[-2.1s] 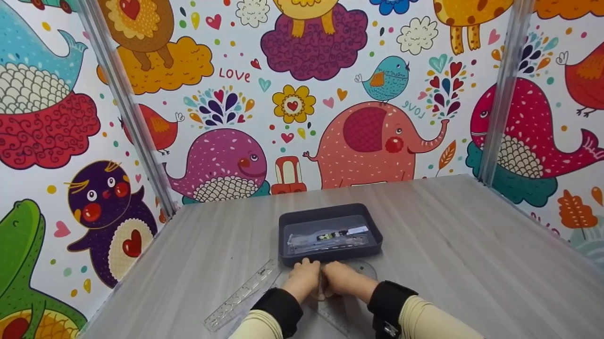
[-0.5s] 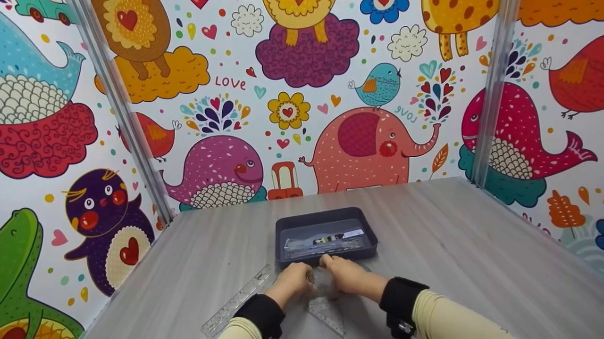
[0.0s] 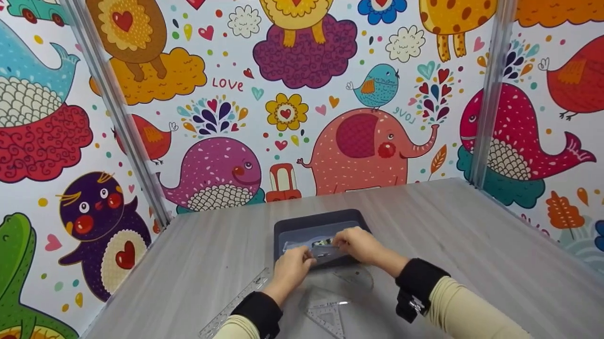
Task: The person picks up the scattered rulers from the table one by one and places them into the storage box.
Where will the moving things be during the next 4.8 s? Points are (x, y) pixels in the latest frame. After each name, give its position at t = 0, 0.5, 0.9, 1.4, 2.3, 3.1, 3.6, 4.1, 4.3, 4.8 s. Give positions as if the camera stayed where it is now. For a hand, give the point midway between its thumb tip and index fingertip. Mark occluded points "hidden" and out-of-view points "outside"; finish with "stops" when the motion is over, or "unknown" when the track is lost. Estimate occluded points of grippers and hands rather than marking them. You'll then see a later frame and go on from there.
small clear set square: (323, 250) (320, 235) (317, 241) hidden hidden hidden hidden hidden hidden hidden
clear isosceles set square: (327, 317) (327, 317) (327, 317) (327, 317) (327, 317) (327, 317) (327, 315) (328, 317) (318, 308) (315, 310)
left hand: (313, 263) (314, 237) (315, 245) (315, 248) (312, 292) (312, 302) (314, 310) (314, 309) (312, 308) (312, 321)

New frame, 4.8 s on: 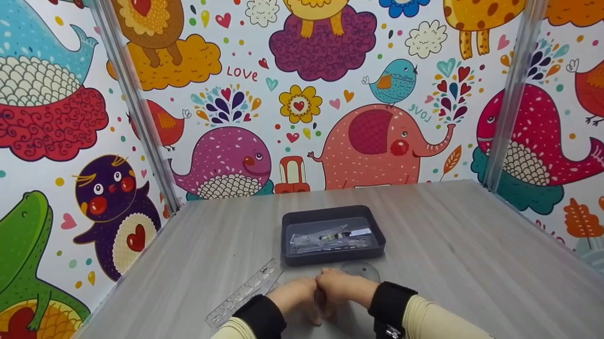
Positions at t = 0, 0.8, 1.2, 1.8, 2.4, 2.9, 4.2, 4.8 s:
clear isosceles set square: (320, 303) (318, 301) (321, 301) (338, 302) (341, 296) (338, 295) (332, 237) (328, 223)
left hand: (317, 314) (313, 312) (319, 311) (337, 314) (337, 307) (335, 307) (325, 241) (318, 228)
right hand: (324, 307) (328, 313) (329, 313) (347, 312) (341, 304) (342, 303) (340, 237) (337, 219)

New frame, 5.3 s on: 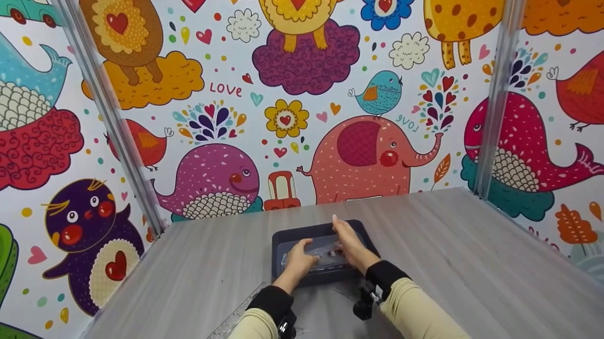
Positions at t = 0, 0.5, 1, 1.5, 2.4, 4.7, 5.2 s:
clear protractor: (353, 289) (353, 289) (353, 289) (353, 289) (347, 297) (329, 253) (327, 256)
left hand: (315, 254) (308, 264) (322, 289) (333, 302) (340, 308) (322, 256) (320, 262)
right hand: (337, 223) (363, 225) (364, 274) (362, 293) (353, 308) unknown

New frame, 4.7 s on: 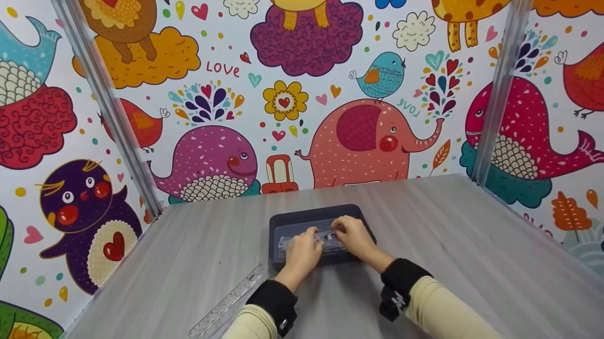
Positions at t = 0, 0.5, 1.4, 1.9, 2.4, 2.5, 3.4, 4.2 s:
clear stencil ruler: (226, 300) (226, 300) (226, 300) (237, 292) (239, 294) (239, 295) (322, 299) (344, 289)
long clear set square with black lettering: hidden hidden (277, 313) (277, 313) (278, 316) (278, 318) hidden (350, 330)
left hand: (319, 239) (317, 245) (299, 251) (270, 306) (263, 322) (265, 324) outside (317, 295)

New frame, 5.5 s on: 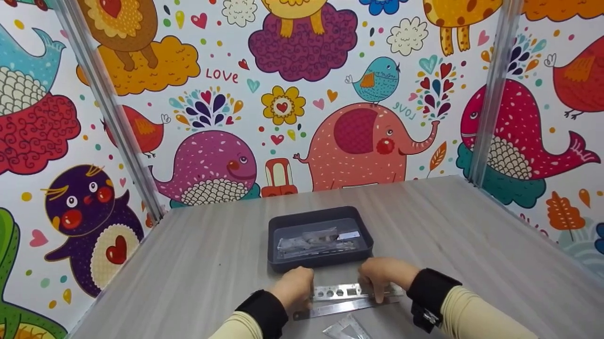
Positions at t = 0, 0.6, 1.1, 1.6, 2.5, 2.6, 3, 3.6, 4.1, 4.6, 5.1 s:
clear stencil ruler: (338, 291) (341, 294) (328, 258) (319, 234) (315, 239) stops
steel ruler: (343, 306) (343, 306) (343, 306) (343, 306) (343, 306) (343, 306) (343, 306) (337, 307) (332, 302) (334, 295) (334, 296)
left hand: (307, 303) (314, 306) (301, 269) (295, 240) (300, 246) (300, 245) (305, 280) (315, 308) (312, 300) (315, 305) (313, 307)
right hand: (377, 298) (377, 298) (359, 258) (342, 227) (327, 237) (329, 234) (342, 283) (355, 307) (355, 296) stops

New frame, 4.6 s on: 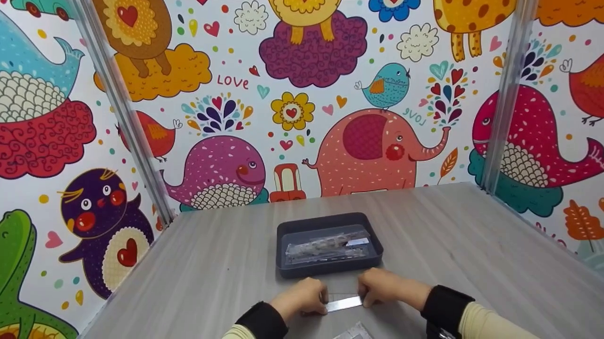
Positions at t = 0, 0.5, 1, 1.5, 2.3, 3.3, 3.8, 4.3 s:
steel ruler: (343, 303) (343, 304) (344, 305) (346, 299) (332, 251) (325, 246) stops
left hand: (324, 313) (321, 315) (323, 316) (318, 308) (310, 268) (310, 254) (310, 253) (317, 296)
right hand: (365, 303) (365, 304) (367, 304) (376, 296) (359, 250) (335, 248) (349, 250) (370, 292)

